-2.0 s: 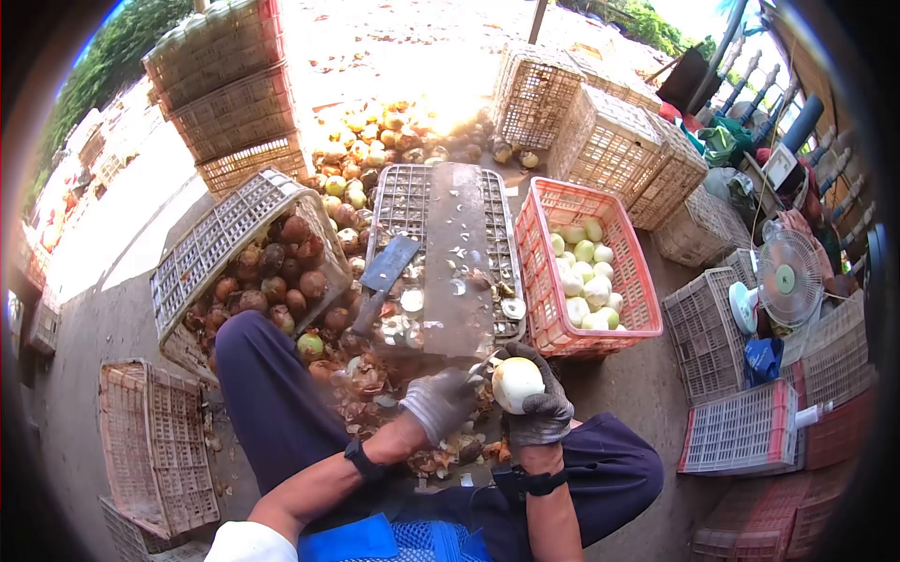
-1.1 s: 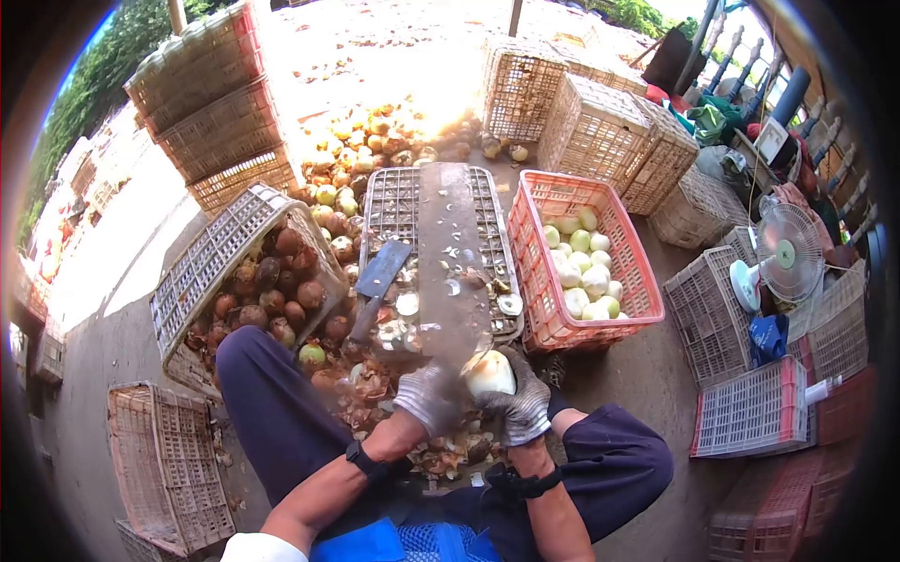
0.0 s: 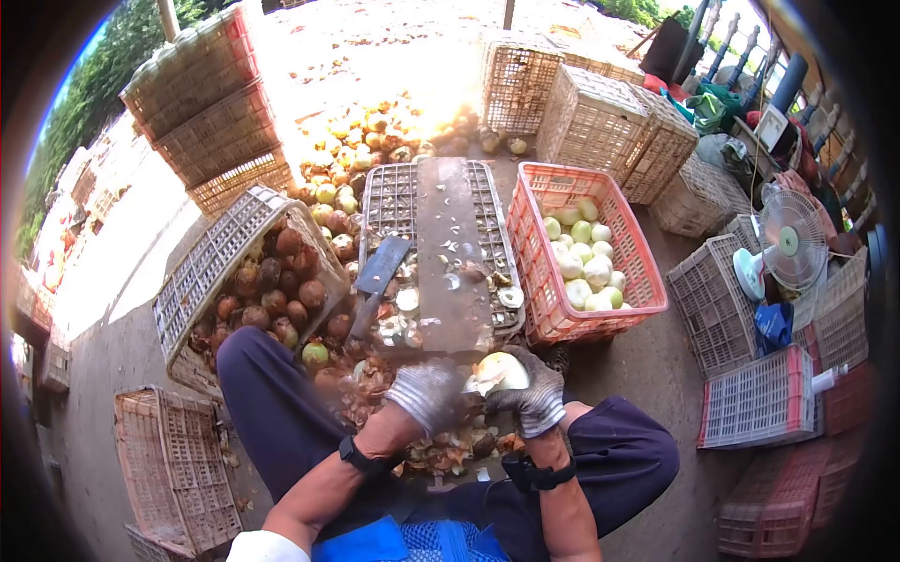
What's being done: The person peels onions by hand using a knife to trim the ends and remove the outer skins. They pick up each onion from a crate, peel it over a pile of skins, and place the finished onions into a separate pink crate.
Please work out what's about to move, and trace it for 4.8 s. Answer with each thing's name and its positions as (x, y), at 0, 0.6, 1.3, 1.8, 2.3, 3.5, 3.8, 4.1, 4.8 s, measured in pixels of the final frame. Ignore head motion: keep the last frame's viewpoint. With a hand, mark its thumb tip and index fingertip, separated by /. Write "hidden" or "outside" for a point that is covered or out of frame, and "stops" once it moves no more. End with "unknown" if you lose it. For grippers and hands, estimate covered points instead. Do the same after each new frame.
peeled white onion: (502, 375) (502, 376) (485, 383) (484, 384) (482, 380) (501, 367) stops
small paring knife: (468, 385) (469, 380) (461, 343) (412, 311) (419, 317) (457, 348) (477, 375) (473, 367) (475, 367)
left hand: (460, 396)/(458, 381) (459, 394)/(458, 378) (464, 378)/(465, 364) (426, 358)/(419, 337) (425, 344)/(424, 341) (462, 383)/(449, 364) (461, 392)/(461, 372) stops
right hand: (481, 407)/(492, 352) (479, 410)/(491, 352) (459, 415)/(484, 354) (481, 425)/(476, 353) (479, 408)/(484, 348) (527, 360)/(498, 351) (535, 357)/(506, 350) (528, 355)/(497, 348) (529, 362)/(503, 351)

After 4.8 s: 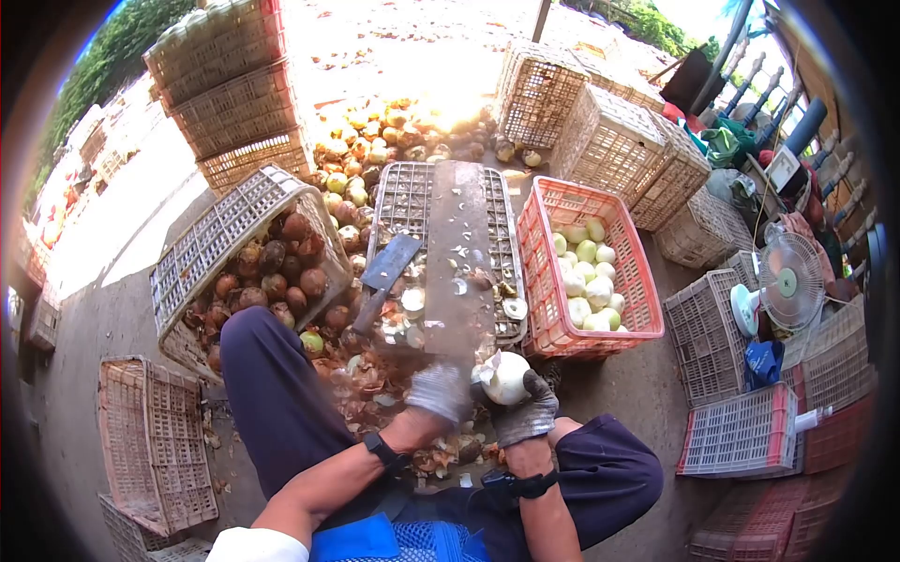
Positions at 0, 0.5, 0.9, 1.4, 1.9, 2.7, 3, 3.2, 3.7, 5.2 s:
peeled white onion: (506, 378) (510, 375) (495, 378) (493, 384) (497, 389) (486, 397) (482, 399) (488, 397) (480, 393) (509, 378)
small paring knife: (477, 374) (473, 363) (455, 325) (458, 341) (468, 383) (463, 336) (429, 312) (415, 312) (451, 326) (464, 365)
left hand: (461, 394)/(459, 383) (478, 392)/(483, 374) (463, 386)/(465, 375) (467, 376)/(466, 354) (458, 398)/(450, 386) (465, 387)/(470, 361) (440, 359)/(440, 337) (433, 350)/(431, 331) (472, 372)/(476, 355) (463, 394)/(458, 389)
right hand: (533, 375)/(507, 362) (533, 377)/(514, 362) (508, 391)/(498, 359) (489, 405)/(497, 357) (489, 411)/(500, 355) (476, 430)/(479, 366) (482, 435)/(473, 367) (490, 437)/(486, 364) (486, 419)/(489, 357) (481, 403)/(528, 354)

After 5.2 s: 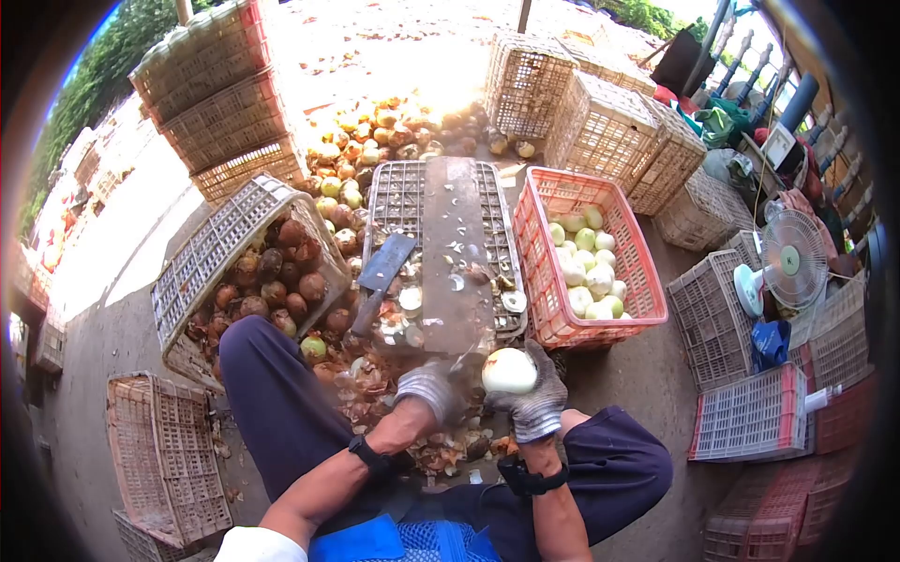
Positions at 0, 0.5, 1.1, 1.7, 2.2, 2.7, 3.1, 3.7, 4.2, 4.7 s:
peeled white onion: (509, 372) (494, 379) (496, 381) (505, 373) (510, 374) (507, 381) (509, 382) (504, 386) (492, 392) (497, 394)
small paring knife: (463, 361) (461, 335) (417, 310) (483, 384) (460, 353) (473, 389) (475, 388) (464, 355) (457, 328) (415, 303)
left hand: (463, 391)/(458, 386) (472, 386)/(477, 363) (439, 353)/(432, 332) (464, 393)/(469, 378) (462, 382)/(459, 368) (473, 399)/(474, 374) (460, 396)/(466, 375) (463, 388)/(464, 377) (463, 384)/(466, 366) (440, 350)/(439, 331)
right hand: (482, 399)/(527, 347) (471, 403)/(511, 345) (496, 398)/(509, 348) (509, 395)/(512, 346) (517, 396)/(520, 344) (499, 414)/(519, 344) (493, 419)/(524, 344) (496, 427)/(511, 343) (476, 434)/(500, 356) (526, 407)/(493, 356)

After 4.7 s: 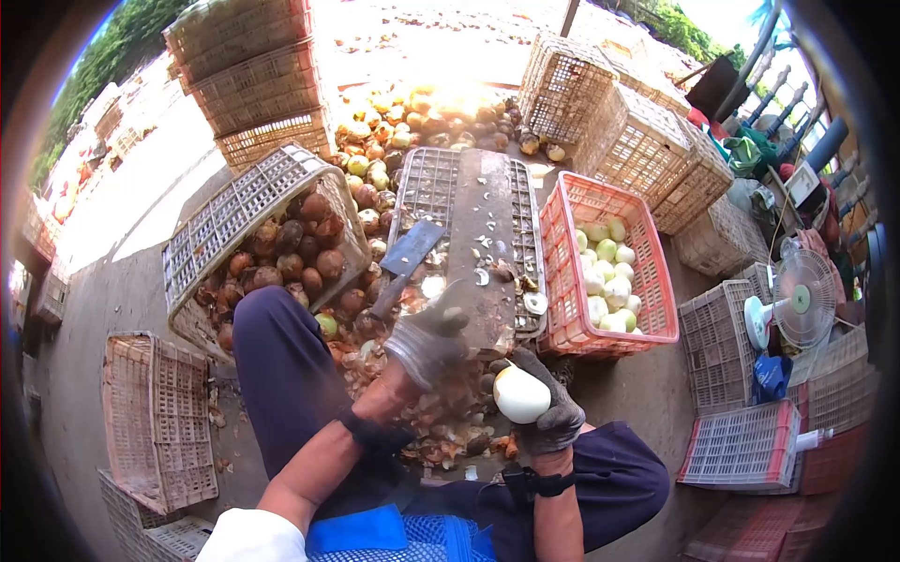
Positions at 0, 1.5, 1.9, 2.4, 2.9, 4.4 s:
small paring knife: (449, 294) (502, 390) (504, 387) (500, 385) (500, 383) (497, 373)
left hand: (469, 344)/(470, 324) (491, 395)/(492, 373) (505, 407)/(496, 373) (496, 399)/(485, 375) (500, 397)/(492, 369) (485, 389)/(489, 373)
right hand: (548, 410)/(519, 356) (539, 401)/(522, 351) (532, 395)/(529, 357) (543, 393)/(532, 356) (542, 403)/(532, 351) (532, 413)/(531, 351)

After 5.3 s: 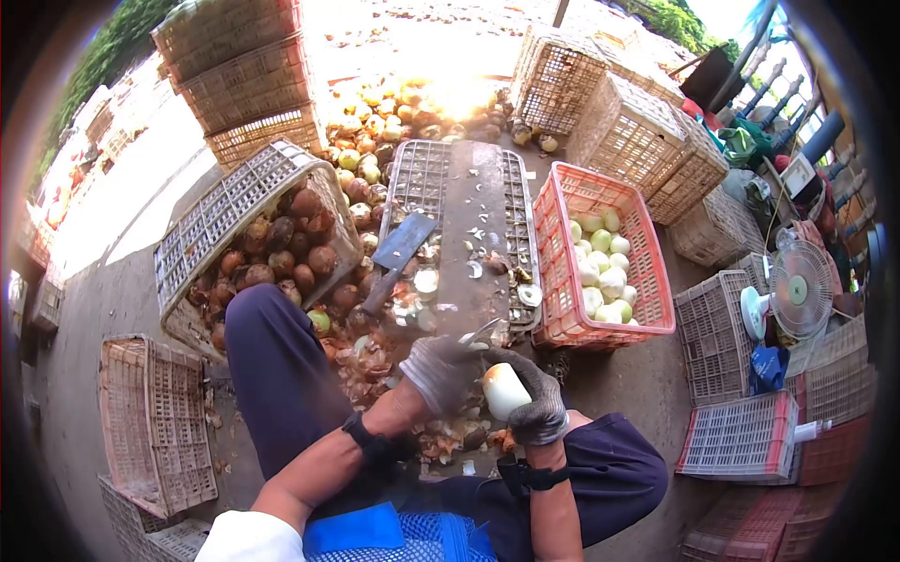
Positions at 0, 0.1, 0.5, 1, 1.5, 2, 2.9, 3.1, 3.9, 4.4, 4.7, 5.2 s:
peeled white onion: (505, 391) (504, 393) (508, 388) (513, 387) (515, 388) (515, 387) (519, 385) (516, 389) (506, 392) (507, 396) (520, 393) (524, 383)
small paring knife: (480, 333) (468, 320) (464, 335) (490, 379) (491, 381) (491, 383) (494, 382) (488, 376) (489, 337) (449, 305) (460, 316) (503, 383)
left hand: (481, 369)/(483, 359) (474, 358)/(476, 356) (473, 368)/(470, 353) (477, 392)/(474, 371) (478, 394)/(471, 378) (482, 397)/(478, 373) (487, 397)/(484, 375) (481, 391)/(477, 374) (486, 387)/(486, 381) (464, 349)/(462, 334) (471, 366)/(470, 354) (493, 406)/(486, 388)
right hand: (506, 415)/(499, 354) (520, 413)/(495, 360) (506, 411)/(503, 352) (497, 417)/(523, 346) (496, 417)/(525, 347) (496, 418)/(524, 347) (504, 417)/(529, 345) (501, 418)/(528, 348) (487, 417)/(517, 351) (487, 428)/(512, 350) (524, 423)/(522, 347) (513, 407)/(540, 343)

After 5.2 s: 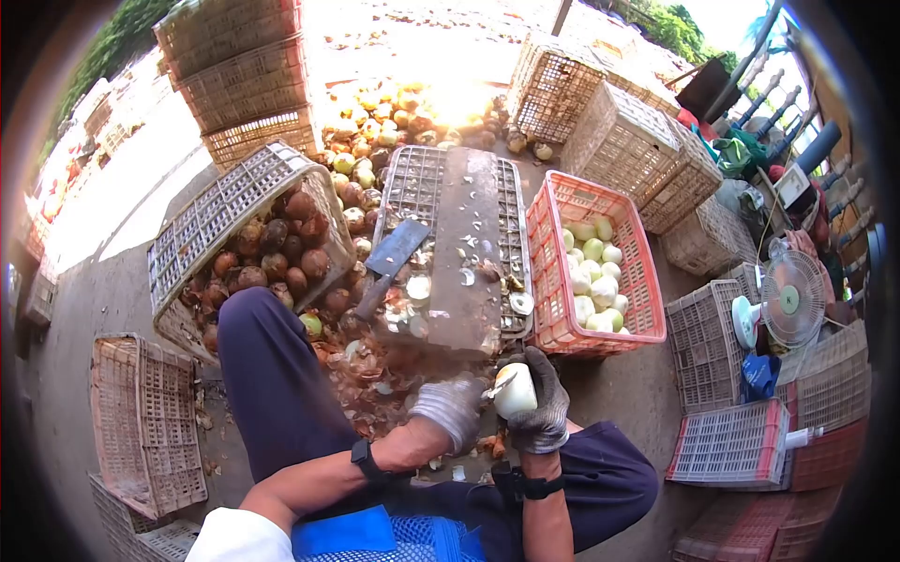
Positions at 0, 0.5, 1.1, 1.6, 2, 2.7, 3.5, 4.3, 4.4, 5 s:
peeled white onion: (515, 391) (518, 390) (523, 388) (517, 389) (522, 389) (505, 397) (495, 396) (529, 376) stops
small paring knife: (494, 391) (492, 387) (502, 394) (489, 375) (491, 380) (442, 307) (454, 340) (493, 388) (492, 389) (479, 369)
left hand: (484, 413)/(477, 395) (482, 414)/(479, 395) (488, 408)/(483, 393) (482, 395)/(487, 371) (491, 399)/(491, 374) (455, 352)/(454, 338) (459, 365)/(455, 352) (486, 407)/(481, 377) (485, 406)/(483, 373) (475, 391)/(468, 379)
right hand: (503, 415)/(531, 351) (510, 420)/(535, 354) (508, 403)/(531, 362) (507, 402)/(509, 388) (514, 402)/(517, 384) (515, 408)/(505, 365) (489, 413)/(500, 358) (566, 375)/(527, 361) stops

